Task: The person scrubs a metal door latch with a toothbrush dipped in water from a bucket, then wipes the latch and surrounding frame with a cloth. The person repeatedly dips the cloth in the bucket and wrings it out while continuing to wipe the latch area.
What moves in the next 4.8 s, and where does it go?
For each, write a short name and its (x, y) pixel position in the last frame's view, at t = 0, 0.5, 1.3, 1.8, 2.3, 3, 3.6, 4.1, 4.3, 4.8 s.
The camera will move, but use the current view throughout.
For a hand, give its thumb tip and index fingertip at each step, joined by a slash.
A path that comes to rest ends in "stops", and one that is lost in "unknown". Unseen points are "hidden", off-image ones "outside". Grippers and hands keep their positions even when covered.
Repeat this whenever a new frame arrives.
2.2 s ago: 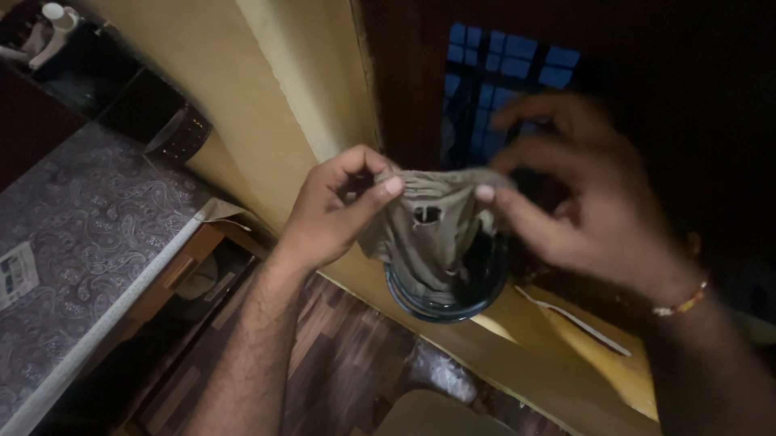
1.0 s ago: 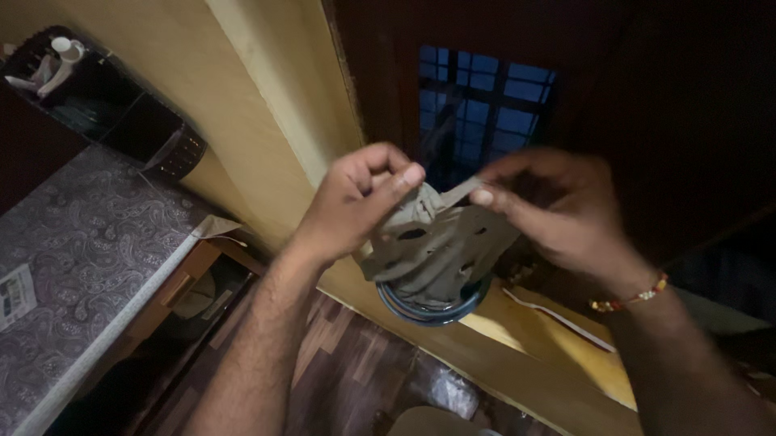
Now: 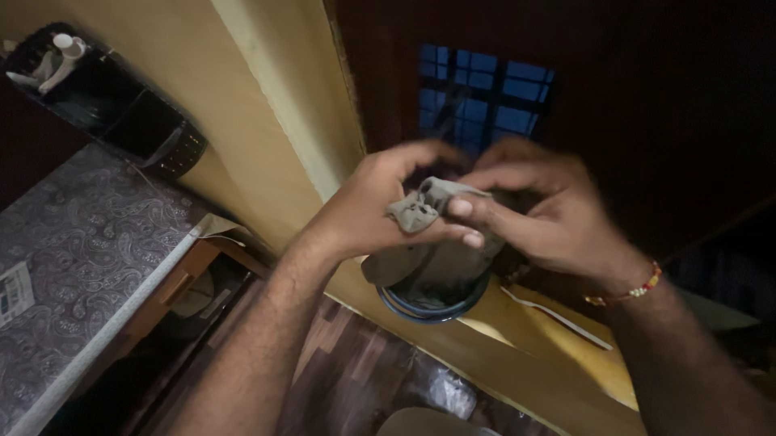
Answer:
grey cloth with holes: (434, 247) (426, 234) (446, 251) (431, 226) (438, 229) (446, 232) (434, 222) (438, 223) (462, 180) (437, 160)
left hand: (469, 234)/(460, 171) (456, 189)/(455, 183) (481, 246)/(462, 173) (456, 174)/(441, 160) (447, 194)/(423, 152) (443, 175)/(417, 168) (448, 164)/(437, 137) (482, 147)/(467, 133) (505, 107)/(487, 90) (469, 28)/(468, 60)
right hand: (472, 211)/(465, 193) (468, 216)/(463, 198) (482, 204)/(470, 201) (467, 236)/(478, 223) (488, 221)/(511, 207) (459, 170)/(502, 182) (467, 185)/(474, 167) (517, 171)/(510, 119) (427, 244)/(421, 211) (430, 290)/(422, 251)

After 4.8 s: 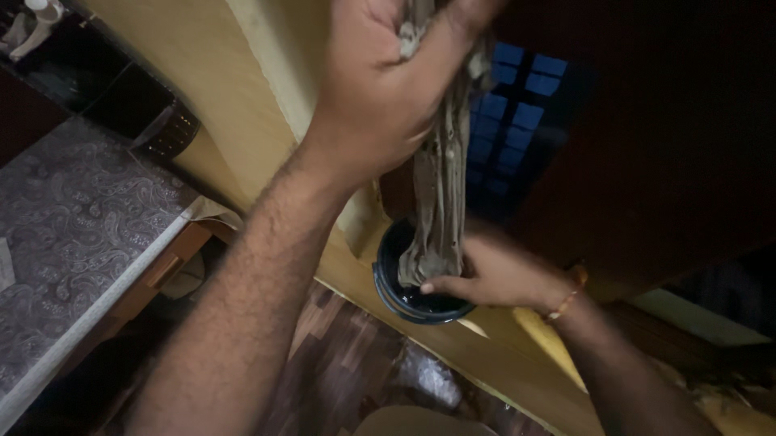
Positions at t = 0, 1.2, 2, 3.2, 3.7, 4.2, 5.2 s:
grey cloth with holes: (443, 151) (413, 231) (397, 206) (453, 170) (479, 189) (453, 194) (452, 163)
left hand: (487, 8)/(483, 44) (408, 195)/(435, 205) (377, 139)/(417, 146) (477, 41)/(534, 47) (484, 126)/(512, 112) (430, 225)/(488, 222) (443, 168)/(452, 137)
right hand: (429, 284)/(422, 244) (443, 169)/(441, 212) (452, 295)/(458, 283) (447, 284)/(458, 240) (494, 237)/(481, 230) (523, 188)/(462, 156) (483, 194)/(489, 169)

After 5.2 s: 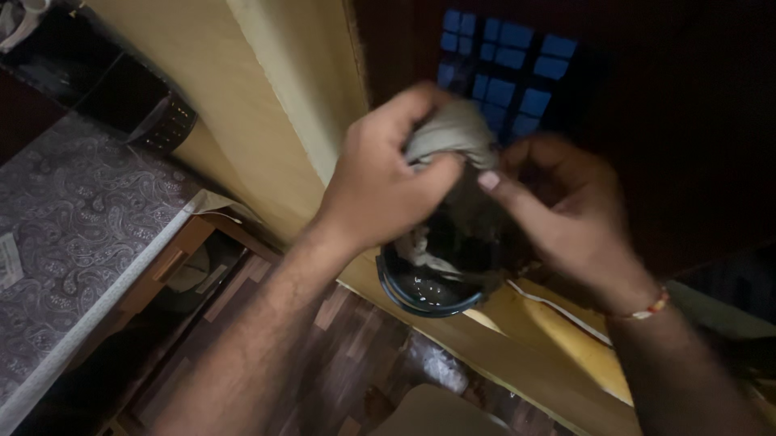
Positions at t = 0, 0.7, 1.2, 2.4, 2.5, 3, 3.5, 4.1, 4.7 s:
grey cloth with holes: (456, 151) (458, 153) (463, 181) (448, 200) (448, 200) (452, 199) (465, 221) (463, 202) (459, 199)
left hand: (447, 156)/(456, 124) (473, 169)/(473, 167) (488, 127)/(494, 124) (467, 144)/(482, 148) (467, 145)/(482, 155) (472, 147)/(492, 155) (478, 177)/(503, 153) (476, 232)/(478, 184) (475, 221)/(477, 202)
right hand: (488, 183)/(494, 157) (514, 165)/(515, 138) (475, 294)/(475, 260) (521, 267)/(461, 260) (511, 268)/(457, 259) (476, 251)/(463, 229) (474, 238)/(478, 197) (491, 207)/(492, 169) (473, 185)/(452, 144)

